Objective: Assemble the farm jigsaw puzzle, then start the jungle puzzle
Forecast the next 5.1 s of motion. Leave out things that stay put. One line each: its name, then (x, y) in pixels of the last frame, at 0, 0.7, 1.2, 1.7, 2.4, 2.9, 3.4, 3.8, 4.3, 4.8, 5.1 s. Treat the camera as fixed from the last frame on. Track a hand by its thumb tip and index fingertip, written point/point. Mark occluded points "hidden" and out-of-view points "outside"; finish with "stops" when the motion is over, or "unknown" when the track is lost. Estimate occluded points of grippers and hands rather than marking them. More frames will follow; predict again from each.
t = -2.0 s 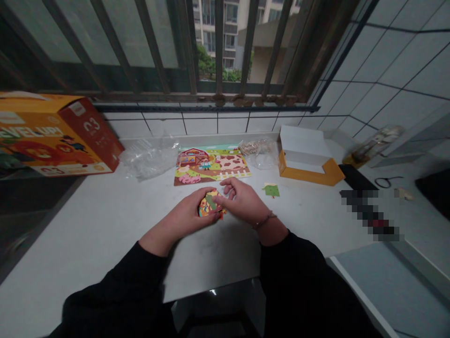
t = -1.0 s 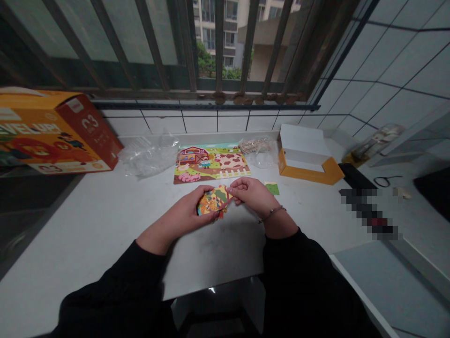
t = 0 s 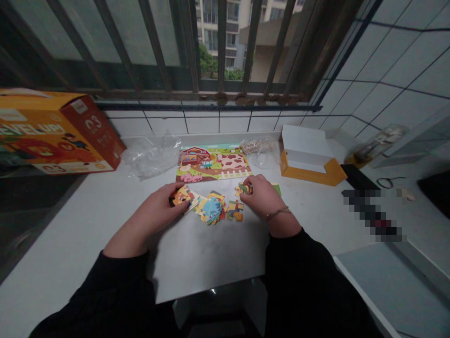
stack of jigsaw pieces: (212, 207) (212, 207) (206, 212) (213, 208) (213, 208) (213, 208) (219, 208) (219, 208) (218, 209) (222, 211) (222, 210)
green and brown tree piece: (245, 189) (283, 185) (288, 190) stops
orange and yellow animal piece: (181, 196) (149, 196) (146, 202) (122, 204) (92, 210) stops
yellow and red patterned piece: hidden (240, 192) (240, 192) (240, 192) (240, 192) (240, 192) (244, 188) (253, 183) stops
cream piece with teal stripe: hidden hidden hidden (149, 196) (116, 206) stops
cream piece with green treetop: hidden hidden hidden (175, 197) (147, 198) (139, 194) stops
cream piece with leaf and teal patch: hidden hidden hidden hidden (173, 195) (158, 193) stops
teal and cream piece with bush: hidden hidden hidden (192, 202) (192, 202) (183, 195) stops
orange and grey piece: (236, 210) (236, 210) (236, 210) (236, 210) (236, 210) (236, 210) (236, 210) (236, 210) (239, 200) (243, 188) (243, 188)
left hand: (190, 200)/(187, 187) (158, 195)/(152, 197) (188, 213)/(198, 201) (177, 210)/(165, 192) (185, 213)/(176, 191) (190, 216)/(187, 195) (213, 224)/(221, 201) (213, 222)/(220, 201) (215, 220)/(217, 197) (223, 224)/(221, 191) (222, 218)/(224, 195)
right hand: (243, 193)/(245, 186) (280, 186)/(283, 183) (202, 230)/(199, 207) (210, 215)/(209, 199) (211, 214)/(210, 199) (212, 207)/(212, 194) (248, 196)/(242, 194) (235, 221)/(231, 203) (233, 200)/(225, 190) (223, 220)/(218, 205) (236, 205)/(234, 196)

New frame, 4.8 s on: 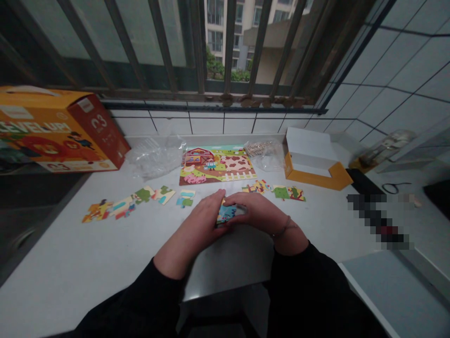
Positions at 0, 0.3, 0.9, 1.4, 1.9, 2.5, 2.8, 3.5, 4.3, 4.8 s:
stack of jigsaw pieces: (226, 213) (225, 212) (220, 229) (218, 227) (220, 227) (221, 229) (218, 228) (222, 226) (217, 227) (218, 227)
yellow and blue elephant piece: hidden (241, 198) (232, 197) stops
blue and cream piece: hidden hidden hidden hidden (230, 211) (205, 199) stops
blue, grey and yellow piece: hidden hidden hidden hidden hidden hidden hidden hidden (257, 219) (250, 210)
left hand: (226, 227)/(225, 193) (225, 220)/(228, 197) (216, 237)/(229, 211) (218, 237)/(228, 213) (216, 237)/(228, 214) (214, 239)/(230, 213) (218, 238)/(228, 213) (222, 244)/(227, 212) (211, 242)/(218, 215) (212, 242)/(220, 216)
right hand: (228, 223)/(222, 208) (241, 208)/(239, 199) (225, 212)/(225, 205) (228, 232)/(220, 223) (237, 218)/(235, 212) (222, 199)/(222, 205) (223, 239)/(218, 232) (297, 220)/(297, 218) (269, 227)/(261, 226) (239, 214)/(246, 195)

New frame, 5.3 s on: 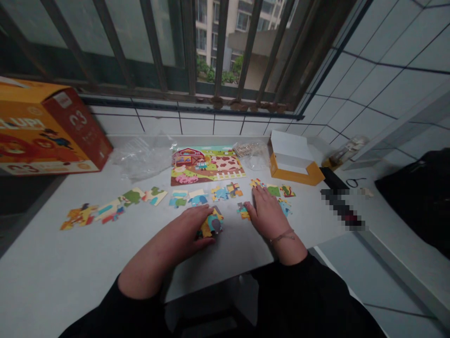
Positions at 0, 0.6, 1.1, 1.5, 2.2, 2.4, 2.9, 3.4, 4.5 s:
stack of jigsaw pieces: (212, 223) (212, 223) (210, 222) (204, 223) (203, 226) (204, 225) (201, 225) (201, 226) (219, 228)
blue, grey and yellow piece: (244, 210) (265, 205) (267, 209) stops
green and turquoise piece: hidden hidden hidden (192, 225) (119, 237) (96, 240) stops
yellow toucan piece: hidden hidden hidden hidden hidden hidden hidden (183, 233) (159, 226)
left hand: (208, 239)/(214, 212) (208, 234)/(216, 213) (204, 234)/(211, 212) (196, 232)/(199, 210) (137, 234)/(139, 220) (194, 240)/(196, 216) (180, 240)/(184, 225) (163, 236)/(167, 218) (156, 233)/(155, 219)
right hand: (247, 204)/(252, 190) (244, 229)/(239, 209) (229, 240)/(220, 225) (216, 253)/(208, 227) (232, 235)/(230, 216) (212, 248)/(204, 230) (206, 254)/(197, 233) (201, 259)/(192, 233) (227, 245)/(223, 245)

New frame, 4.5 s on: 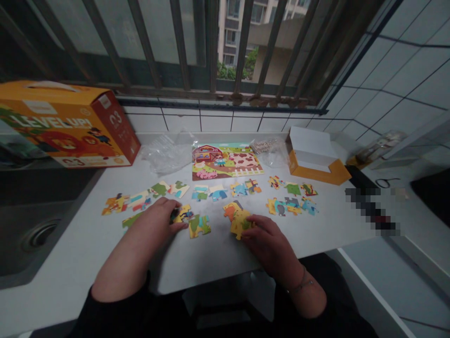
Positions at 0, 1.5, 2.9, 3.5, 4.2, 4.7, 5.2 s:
yellow piece with green foliage: (199, 225) (196, 225) (198, 217) (187, 217) stops
red lion face piece: hidden (257, 221) (272, 219) (270, 217) (264, 214) (250, 214) (252, 211)
orange lion body piece: hidden hidden (234, 208) (214, 201) stops
left hand: (181, 222)/(179, 210) (235, 239)/(245, 223) (232, 242)/(241, 219) (227, 238)/(237, 220) (243, 243)/(257, 236) (247, 244)/(257, 237) (253, 239)/(257, 237)
right hand: (249, 237)/(244, 237) (256, 243)/(252, 224) (258, 239)/(255, 239) (269, 234)/(263, 228) (267, 223)/(267, 218) (257, 220)/(250, 218) (256, 217)/(252, 218)

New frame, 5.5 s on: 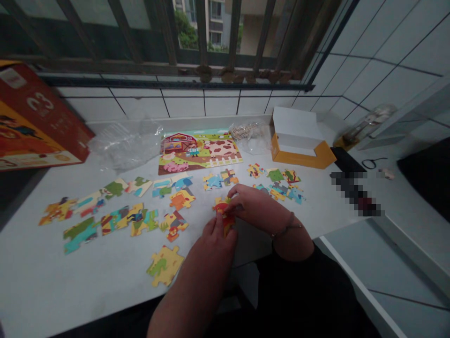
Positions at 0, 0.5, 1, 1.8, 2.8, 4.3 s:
orange lion body piece: (182, 199) (182, 199) (185, 200) (224, 193) (239, 222) (242, 223)
left hand: (225, 239)/(230, 236) (217, 241)/(231, 226) (182, 207)/(177, 194) (212, 223)/(220, 211) (218, 234)/(229, 228) (179, 231)/(179, 224)
right hand: (230, 210)/(225, 214) (228, 208)/(223, 214) (233, 193)/(228, 195) (229, 198)/(229, 191) (242, 218)/(245, 212) (274, 183)/(277, 191)

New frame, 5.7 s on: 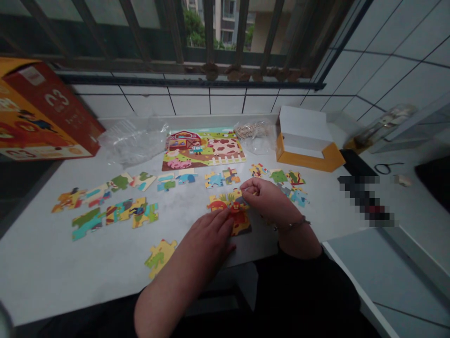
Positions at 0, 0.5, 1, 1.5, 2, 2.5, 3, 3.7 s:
red lion face piece: (218, 205) (218, 205) (218, 205) (211, 208) (204, 211) (213, 218) (210, 219) (210, 219)
orange lion body piece: (241, 223) (241, 223) (241, 223) (235, 228) (229, 231) (236, 234) (233, 237) hidden
lion cub and grass piece: (237, 200) (233, 202) (232, 202) (229, 205) (222, 208) (229, 209) hidden hidden
yellow piece with small dark plant: (271, 214) (271, 214) (271, 214) (271, 214) (267, 209) (259, 208) (197, 210) (194, 214)
left hand: (227, 242)/(235, 225) (221, 231)/(232, 230) (224, 233)/(233, 227) (219, 234)/(229, 223) (211, 238)/(220, 230) (213, 229)/(216, 215) (191, 207)/(190, 205) (183, 213)/(184, 209)
right hand: (245, 194)/(243, 190) (238, 197)/(240, 193) (236, 200)/(239, 194) (289, 185)/(291, 187) (265, 217)/(269, 204) (261, 200)/(265, 209) (220, 201)/(216, 196) (204, 220)/(203, 216)

